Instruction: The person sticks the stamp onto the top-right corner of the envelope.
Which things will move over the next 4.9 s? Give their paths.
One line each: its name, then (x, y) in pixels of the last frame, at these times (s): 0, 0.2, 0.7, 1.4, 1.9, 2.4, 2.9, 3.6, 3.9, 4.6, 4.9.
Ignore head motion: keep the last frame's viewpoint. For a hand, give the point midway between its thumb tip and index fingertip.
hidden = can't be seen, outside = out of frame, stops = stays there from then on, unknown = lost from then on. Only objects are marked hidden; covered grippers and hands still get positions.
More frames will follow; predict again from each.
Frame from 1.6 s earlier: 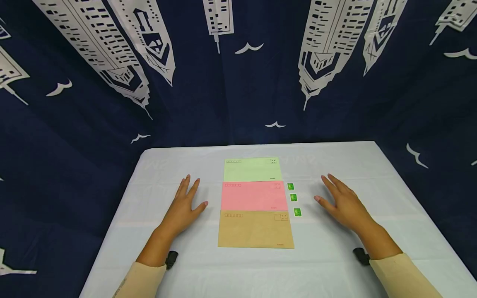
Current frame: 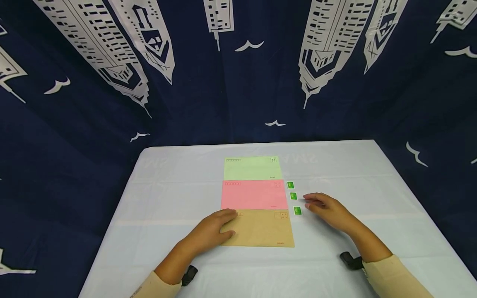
left hand: (240, 223) (241, 230) (243, 235) unknown
right hand: (309, 200) (308, 202) (307, 205) (306, 209) (305, 211) (305, 211) (306, 212) (306, 210) (307, 208) (305, 205) (305, 204)

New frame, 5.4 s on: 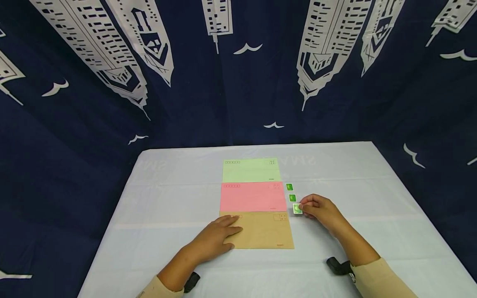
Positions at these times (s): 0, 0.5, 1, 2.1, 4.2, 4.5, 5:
green postage stamp: (297, 209) (295, 210) (291, 212) (284, 217) (278, 217) stops
right hand: (304, 205) (302, 207) (299, 208) (291, 213) (287, 214) stops

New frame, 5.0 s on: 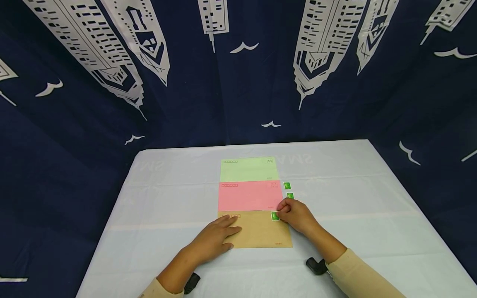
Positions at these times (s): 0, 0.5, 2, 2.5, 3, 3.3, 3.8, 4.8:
right hand: (283, 212) (283, 213) (287, 215) (284, 222) (281, 227) stops

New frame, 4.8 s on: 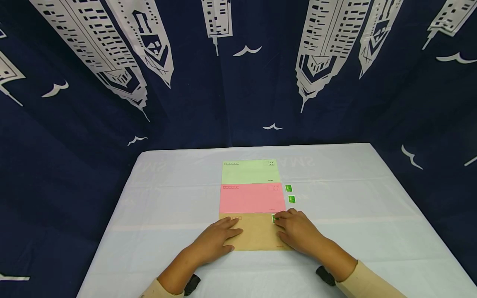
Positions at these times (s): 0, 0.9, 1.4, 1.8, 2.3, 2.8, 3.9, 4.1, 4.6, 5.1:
right hand: (282, 228) (283, 222) (283, 221) (282, 220) (282, 219) (282, 219) (283, 213) (286, 211) (290, 208) (294, 205)

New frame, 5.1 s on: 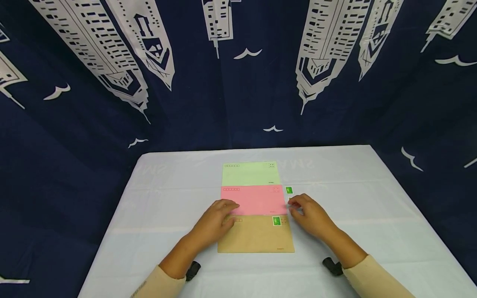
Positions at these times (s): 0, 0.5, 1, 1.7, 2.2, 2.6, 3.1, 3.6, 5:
left hand: (241, 213) (240, 205) stops
right hand: (295, 207) (299, 204) (301, 203) stops

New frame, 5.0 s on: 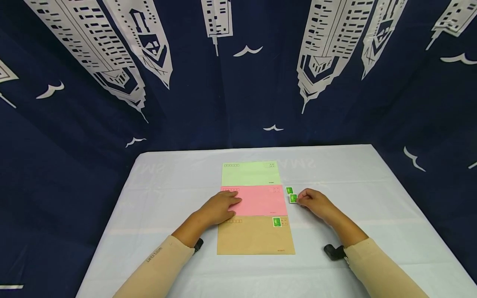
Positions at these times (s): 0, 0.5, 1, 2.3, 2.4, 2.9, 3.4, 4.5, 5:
green postage stamp: (294, 199) (292, 197) (287, 195) (278, 193) (277, 193) (275, 191) (273, 190) stops
right hand: (302, 201) (301, 199) (296, 198) (287, 195) (286, 195) (284, 194) stops

